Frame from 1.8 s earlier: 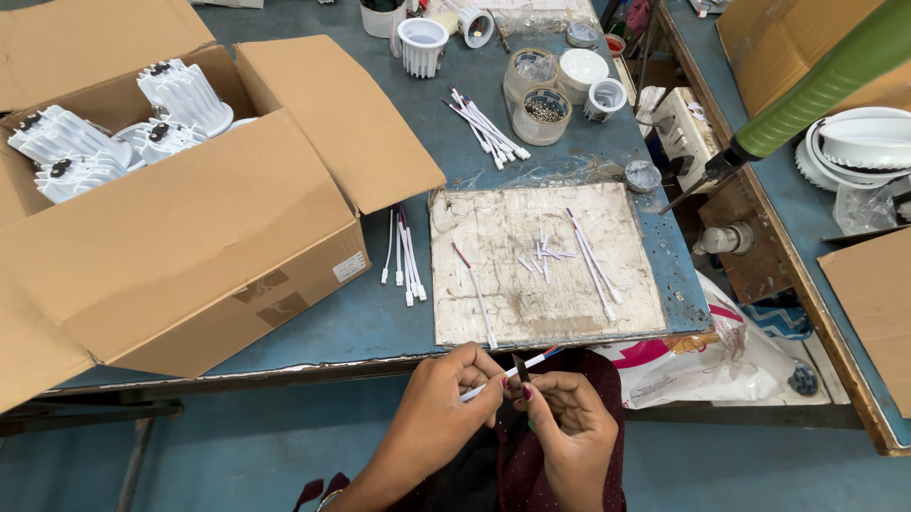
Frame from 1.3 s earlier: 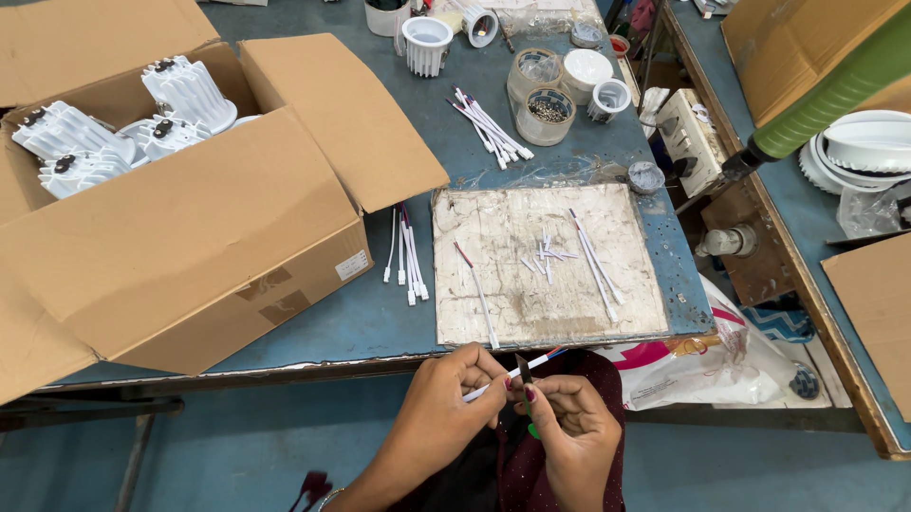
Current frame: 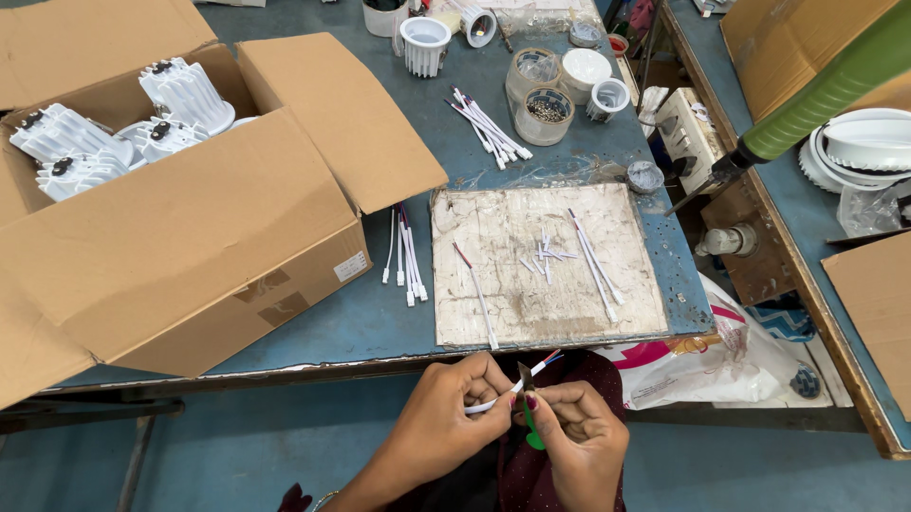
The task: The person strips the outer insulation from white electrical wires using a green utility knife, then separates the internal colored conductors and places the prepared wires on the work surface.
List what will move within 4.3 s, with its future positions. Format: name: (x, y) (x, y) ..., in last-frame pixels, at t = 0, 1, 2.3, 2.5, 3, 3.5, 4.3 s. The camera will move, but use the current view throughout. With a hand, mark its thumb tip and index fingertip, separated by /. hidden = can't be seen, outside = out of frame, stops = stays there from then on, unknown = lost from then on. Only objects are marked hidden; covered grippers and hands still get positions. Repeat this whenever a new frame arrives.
left hand: (515, 403)/(507, 401) (513, 397)/(512, 376) (510, 398)/(503, 387) (508, 398)/(502, 392) (499, 384)/(490, 392) (494, 380)/(487, 390) (504, 386)/(498, 393)
right hand: (536, 401)/(539, 396) (538, 393)/(537, 390) (524, 401)/(527, 394) stops

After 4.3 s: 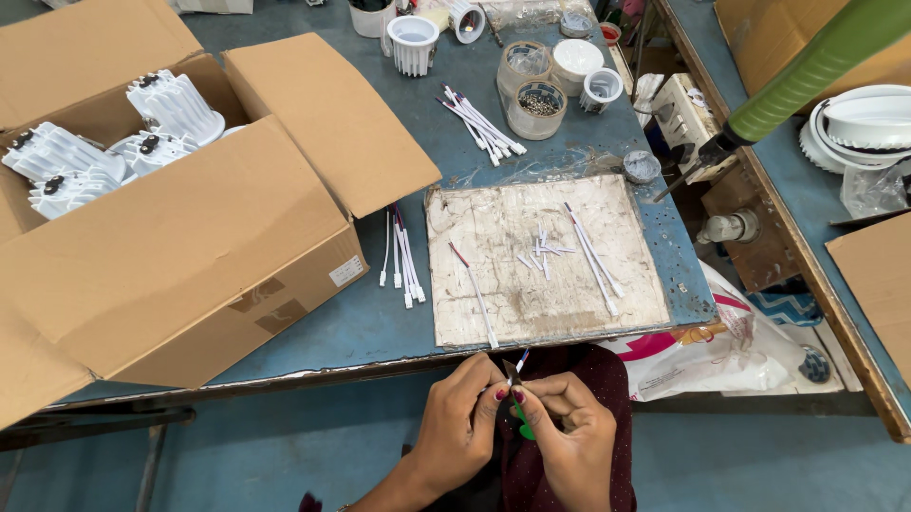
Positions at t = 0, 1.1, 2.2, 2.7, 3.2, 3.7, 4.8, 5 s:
green utility knife: (518, 404) (542, 285) stops
white wire with connector: (505, 388) (505, 363) (477, 373) (496, 387) (511, 385) (505, 372) (501, 380) (496, 380)
left hand: (503, 383)/(497, 391) (497, 366)/(511, 359) (492, 372)/(498, 384) (504, 394)/(501, 401) (506, 394)/(515, 393) (494, 380)/(509, 369) (494, 388)/(493, 380) (498, 389)/(503, 382)
right hand: (523, 395)/(523, 391) (505, 367)/(521, 324) (543, 375)/(547, 361) (511, 387)/(503, 372) (527, 364)/(530, 348) (508, 374)/(520, 345) (515, 382)/(508, 365) (512, 384)/(506, 363)

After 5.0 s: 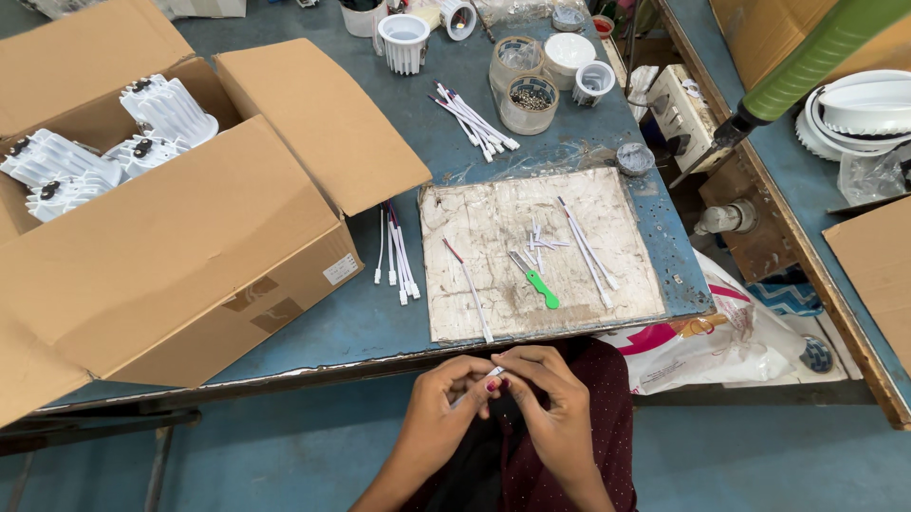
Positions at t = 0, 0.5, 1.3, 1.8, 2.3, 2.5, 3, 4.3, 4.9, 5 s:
white wire with connector: (492, 374) (497, 377) (499, 396) (496, 400) (490, 380) (483, 381) (488, 382) (442, 355) (487, 368) (490, 366)
left hand: (494, 383)/(500, 376) (488, 388)/(493, 374) (495, 404)/(502, 400) (488, 405)/(494, 398) (484, 389)/(488, 382) (481, 387)/(485, 380) (483, 390)/(486, 384) (455, 346)/(460, 348) (493, 365)/(499, 359) (493, 368)/(500, 359)
right hand: (507, 378)/(501, 358) (511, 382)/(504, 362) (515, 402)/(504, 391) (506, 404)/(513, 402) (497, 384)/(508, 378) (495, 381)/(502, 372) (498, 384)/(505, 375) (580, 259)/(571, 246) (519, 364)/(516, 341) (520, 367)/(509, 344)

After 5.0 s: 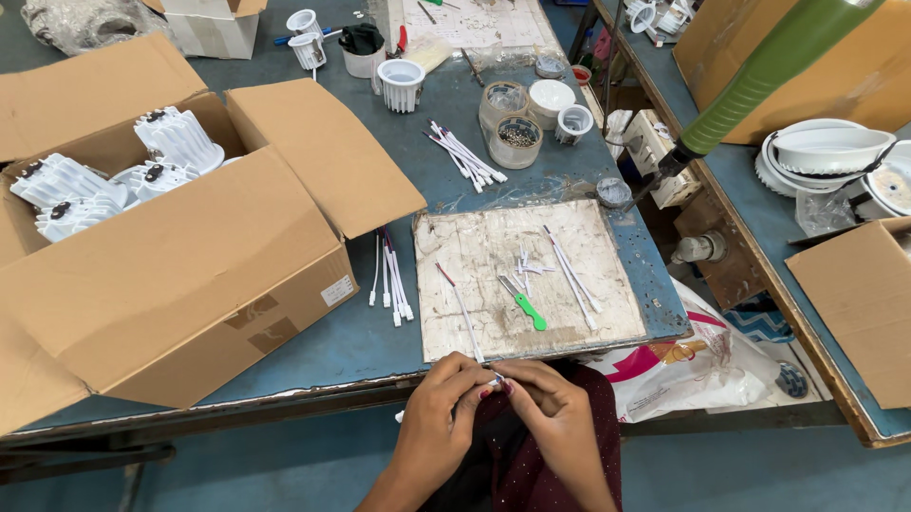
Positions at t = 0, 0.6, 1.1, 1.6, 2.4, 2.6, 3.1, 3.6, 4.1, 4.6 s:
white wire with connector: (481, 385) (447, 387) (442, 370) (425, 293) (400, 282) stops
white wire with connector: (463, 311) (463, 311) (463, 311) (463, 311) (506, 325) (594, 301) (688, 346) (679, 360) (665, 366) (597, 350)
white wire with connector: (571, 270) (571, 270) (571, 270) (571, 270) (571, 270) (571, 270) (571, 270) (590, 262) (598, 274) (570, 330)
left hand: (484, 388)/(490, 379) (458, 381)/(466, 379) (426, 338)/(440, 336) (324, 316)/(335, 312) (409, 309)/(416, 311) (543, 295)/(532, 296) (573, 288)/(568, 287) (581, 270)/(565, 264) (582, 275)/(573, 281) (527, 379)/(538, 374)
right hand: (509, 388)/(499, 366) (559, 291)/(553, 282) (450, 416)/(449, 432) (436, 319)/(436, 337) (511, 341)/(512, 340) (580, 346)/(577, 344) (655, 393)/(654, 391) (646, 400)/(644, 398) (638, 413)/(634, 406) (566, 415)/(558, 395)

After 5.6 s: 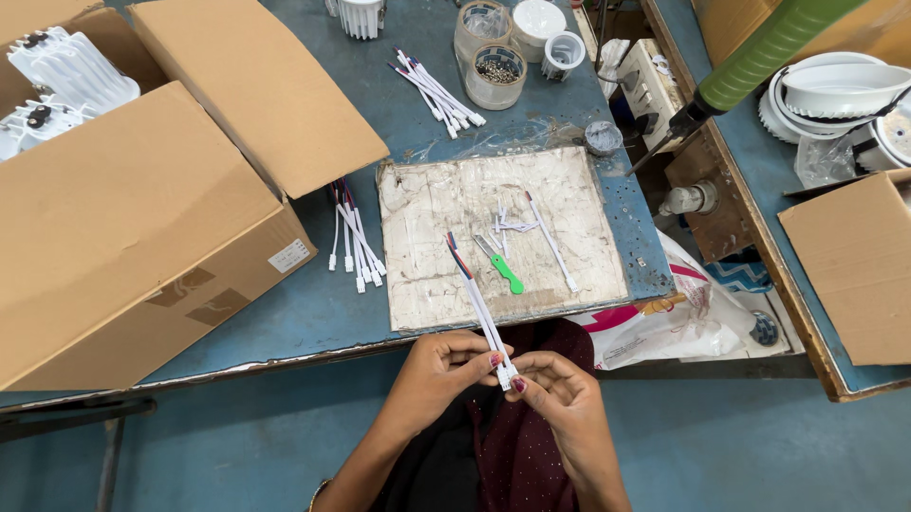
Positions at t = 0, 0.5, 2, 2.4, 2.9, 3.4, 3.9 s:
white wire with connector: (484, 316) (484, 315) (481, 316) (480, 316) (478, 330) (471, 350) (470, 350)
white wire with connector: (477, 307) (476, 312) (485, 321) (484, 322) (476, 338) (469, 356) (470, 356)
left hand: (495, 355)/(506, 353) (496, 360)/(506, 353) (491, 362)/(498, 362) (490, 362)/(500, 362) (478, 338)/(493, 326) (464, 324)/(480, 314) (461, 323)/(481, 320)
right hand: (519, 381)/(513, 365) (520, 382)/(513, 366) (501, 386)/(485, 388) (501, 387)/(484, 390) (490, 400)/(473, 402) (483, 409)/(467, 414) (482, 410)/(467, 416)

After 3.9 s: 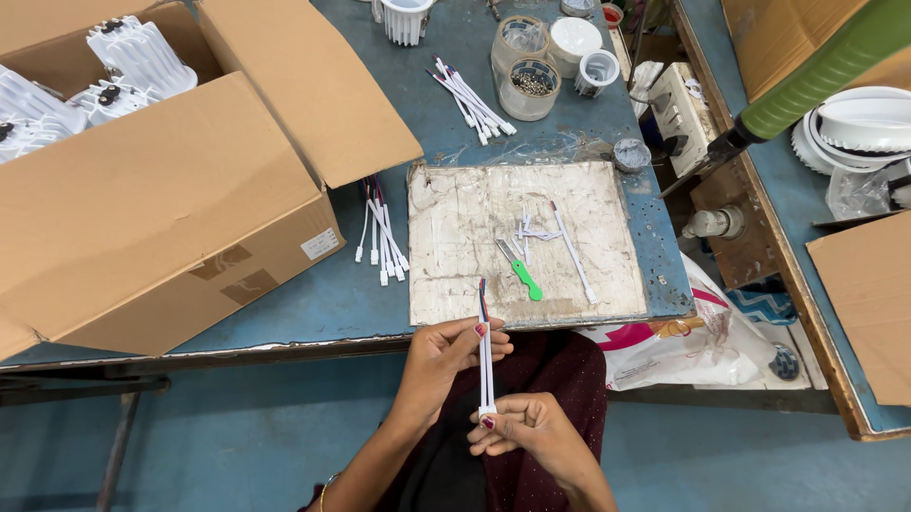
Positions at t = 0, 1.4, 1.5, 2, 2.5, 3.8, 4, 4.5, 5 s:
green utility knife: (520, 270) (520, 270) (520, 270) (520, 270) (521, 267) (519, 402) (512, 409) stops
white wire with connector: (484, 354) (477, 352) (480, 350) (420, 321) (450, 321) (485, 374) (490, 380) stops
white wire with connector: (490, 354) (484, 350) (486, 348) (555, 265) (549, 239) stops
left hand: (478, 325)/(498, 325) (462, 318)/(494, 328) (466, 322)/(496, 323) (418, 300)/(441, 299) (447, 327)/(455, 331) (484, 374)/(482, 381) (490, 382)/(485, 389) stops
right hand: (492, 415)/(476, 420) (483, 409)/(468, 414) (484, 406)/(469, 411) (543, 317)/(538, 325) (519, 273)/(532, 265) (527, 393)/(526, 386) (517, 399)/(521, 398) stops

